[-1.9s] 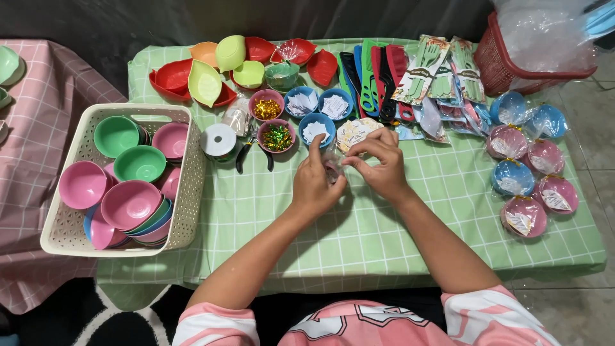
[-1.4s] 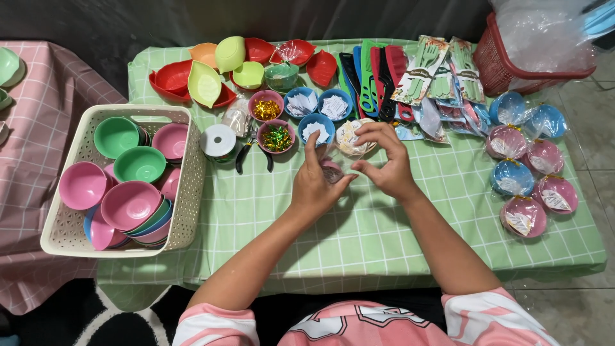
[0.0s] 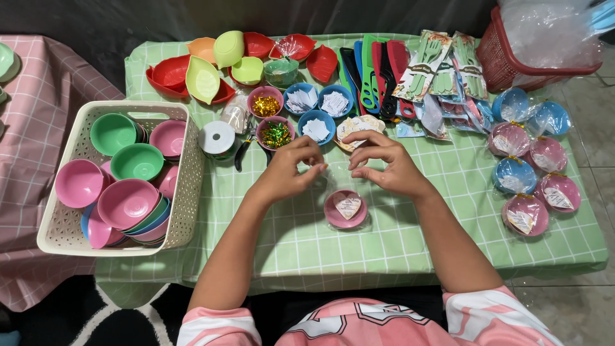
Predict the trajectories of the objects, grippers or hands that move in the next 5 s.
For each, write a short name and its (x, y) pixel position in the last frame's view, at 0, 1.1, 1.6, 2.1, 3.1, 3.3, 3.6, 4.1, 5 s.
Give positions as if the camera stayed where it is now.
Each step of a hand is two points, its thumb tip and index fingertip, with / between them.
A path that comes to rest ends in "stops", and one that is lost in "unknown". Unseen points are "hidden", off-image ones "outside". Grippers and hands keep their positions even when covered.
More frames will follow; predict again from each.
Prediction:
pink bowl with tag in clear bag: (345, 208) (319, 177) (326, 181) (338, 167) (344, 179) (345, 179) (352, 169) (345, 171) (344, 167)
left hand: (323, 165)/(321, 166) (314, 150)/(304, 139) (293, 137)/(308, 140) (333, 148)/(329, 147) (346, 139)/(345, 136) (333, 131)/(335, 128) (337, 140)/(322, 123) (344, 146)/(344, 145) (345, 148)/(341, 138)
right hand: (349, 173)/(351, 170) (327, 170)/(335, 143) (331, 174)/(330, 152) (344, 144)/(336, 155) (347, 148)/(350, 164) (346, 148)/(346, 162) (358, 138)/(355, 155) (351, 145)/(353, 158) (343, 160)/(350, 161)

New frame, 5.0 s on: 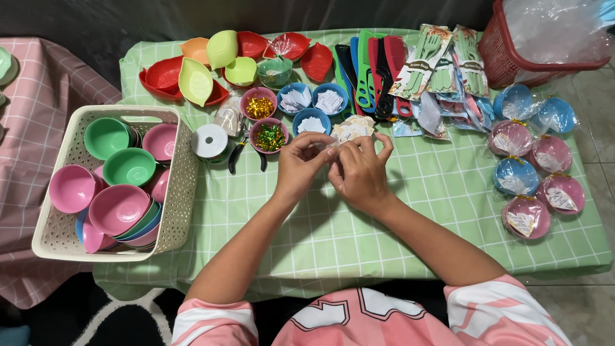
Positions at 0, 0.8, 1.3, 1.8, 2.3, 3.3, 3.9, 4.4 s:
pink bowl with tag in clear bag: (335, 168) (344, 167) (345, 172) (263, 137) (229, 128) (276, 145) (327, 177) (324, 182)
gold twist tie: hidden hidden hidden hidden hidden (300, 108) (337, 155) (334, 153)
left hand: (336, 149)/(332, 139) (344, 155)/(342, 139) (352, 165)/(359, 151) (252, 115)/(254, 109) (218, 101)/(215, 94) (271, 120)/(269, 109) (329, 154)/(329, 142) (327, 158)/(324, 134)
right hand: (335, 161)/(342, 162) (349, 142)/(340, 152) (350, 158)/(347, 130) (305, 131)/(301, 126) (264, 127)/(272, 131) (310, 110)/(302, 107) (343, 155)/(340, 132) (339, 158)/(338, 141)

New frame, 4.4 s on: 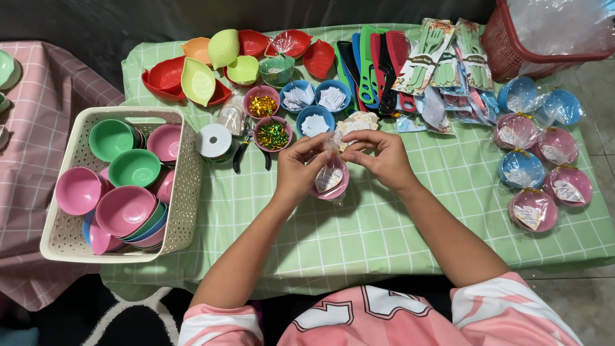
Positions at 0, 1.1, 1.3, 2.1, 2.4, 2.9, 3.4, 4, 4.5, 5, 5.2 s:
pink bowl with tag in clear bag: (330, 179) (330, 178) (330, 176) (344, 176) (349, 168) (346, 177) (346, 182) (339, 170) (339, 160) (337, 164) (337, 168)
left hand: (332, 155)/(328, 131) (332, 156)/(334, 152) (332, 159)/(334, 152) (339, 167)/(339, 175) (352, 163)/(351, 164) (341, 159)/(341, 146) (343, 158)/(339, 145) (328, 149)/(329, 140) (329, 147)/(323, 141) (333, 152)/(326, 147) (325, 148)/(323, 144)
right hand: (344, 155)/(343, 138) (339, 165)/(342, 160) (337, 166)/(340, 163) (343, 161)/(346, 151) (346, 153)/(349, 143) (347, 155)/(341, 146) (344, 146)/(348, 138) (338, 153)/(344, 155) (338, 153)/(341, 157) (341, 154)/(344, 156) (334, 156)/(342, 149)

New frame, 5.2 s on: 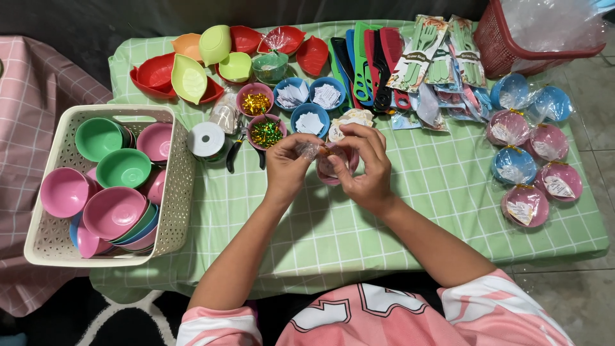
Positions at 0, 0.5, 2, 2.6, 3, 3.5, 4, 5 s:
gold twist tie: (325, 150) (327, 149) (327, 143) (339, 155) (340, 156) (337, 153) (337, 153) (332, 147)
left hand: (321, 145)/(319, 141) (321, 147)/(321, 142) (321, 140)/(323, 135) (331, 152)/(315, 135) (336, 154)/(329, 149) (339, 155)/(326, 141) (334, 154)/(334, 149) (327, 146)/(329, 144)
right hand: (330, 154)/(338, 147) (326, 157)/(329, 156) (340, 141)/(334, 138) (336, 152)/(334, 146) (338, 152)/(341, 150) (337, 142)/(335, 137) (347, 137)/(346, 140) (335, 150)/(343, 121)

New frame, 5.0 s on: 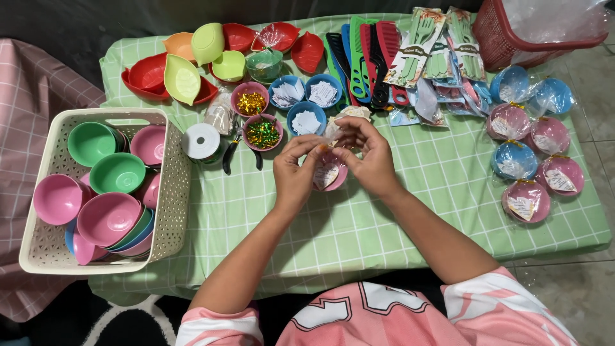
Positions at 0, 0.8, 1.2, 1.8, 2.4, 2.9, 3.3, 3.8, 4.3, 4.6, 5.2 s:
pink bowl with tag in clear bag: (329, 172) (330, 179) (327, 180) (325, 189) (327, 177) (329, 175) (329, 177) (334, 181) (339, 180) (331, 172) (331, 178)
gold twist tie: (328, 147) (323, 150) (320, 152) hidden hidden (329, 149) (328, 152) (335, 156) (340, 156) (334, 156) (321, 155)
left hand: (323, 146)/(325, 143) (322, 147)/(320, 142) (314, 142)/(311, 140) (326, 152)/(320, 144) (332, 153)/(323, 138) (324, 145)/(321, 146) (327, 151)/(324, 151) (335, 156)/(331, 155) (341, 156)/(335, 157) (324, 142)/(323, 150) (309, 135)/(309, 138)
right hand: (331, 149)/(339, 120) (327, 151)/(329, 152) (325, 151)/(325, 153) (322, 163)/(323, 162) (326, 148)/(326, 148) (339, 136)/(340, 142) (343, 136)/(341, 147) (337, 137)/(341, 139) (339, 134)/(345, 134) (326, 154)/(338, 110) (324, 155)/(328, 123)

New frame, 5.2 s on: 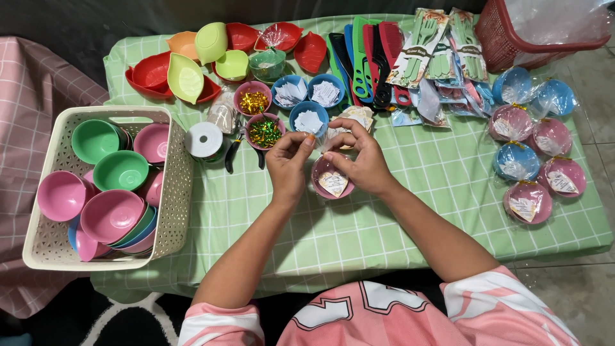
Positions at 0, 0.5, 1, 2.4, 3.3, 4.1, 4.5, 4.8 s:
pink bowl with tag in clear bag: (333, 178) (333, 182) (343, 180) (589, 229) hidden (581, 227) stops
gold twist tie: (324, 155) (322, 159) (340, 157) (592, 214) hidden (579, 210) stops
empty clear plastic bag: hidden hidden hidden hidden hidden (429, 51) (331, 161) (340, 144)
left hand: (312, 135)/(311, 137) (311, 132)/(312, 134) (309, 133)/(308, 126) (320, 145)/(320, 141) (324, 148)/(327, 146) (323, 148)/(325, 140) (307, 139)/(306, 135) (334, 154)/(330, 149)
right hand: (326, 154)/(331, 123) (325, 160)/(331, 124) (335, 158)/(339, 130) (557, 222)/(614, 201) unknown

